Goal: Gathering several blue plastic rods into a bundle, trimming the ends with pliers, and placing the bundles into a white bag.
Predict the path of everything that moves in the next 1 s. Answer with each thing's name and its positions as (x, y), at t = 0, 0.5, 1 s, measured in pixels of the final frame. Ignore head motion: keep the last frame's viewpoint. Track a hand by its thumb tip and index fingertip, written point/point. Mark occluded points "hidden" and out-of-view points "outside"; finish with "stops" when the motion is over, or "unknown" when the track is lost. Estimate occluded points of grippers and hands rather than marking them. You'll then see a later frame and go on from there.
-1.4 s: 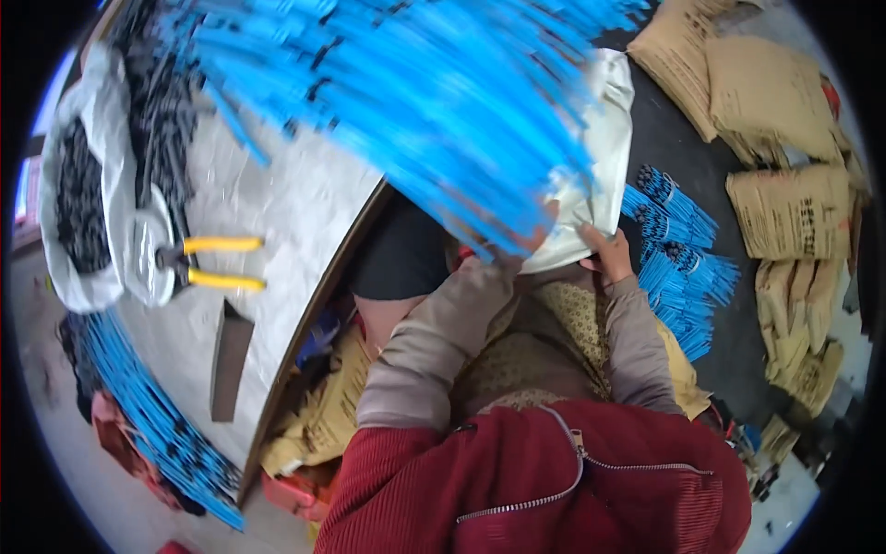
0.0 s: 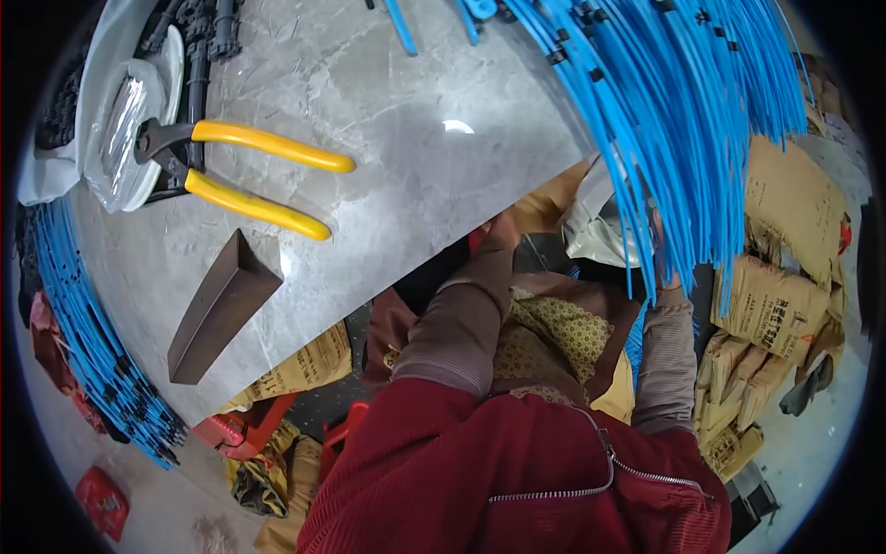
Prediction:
white woven bag: (606, 215) (620, 231) (645, 181)
left hand: (484, 203)/(485, 183) (530, 181)/(540, 183) (514, 207)/(522, 207)
right hand: (642, 244)/(646, 223) (678, 250)/(668, 243) (665, 200)/(657, 191)

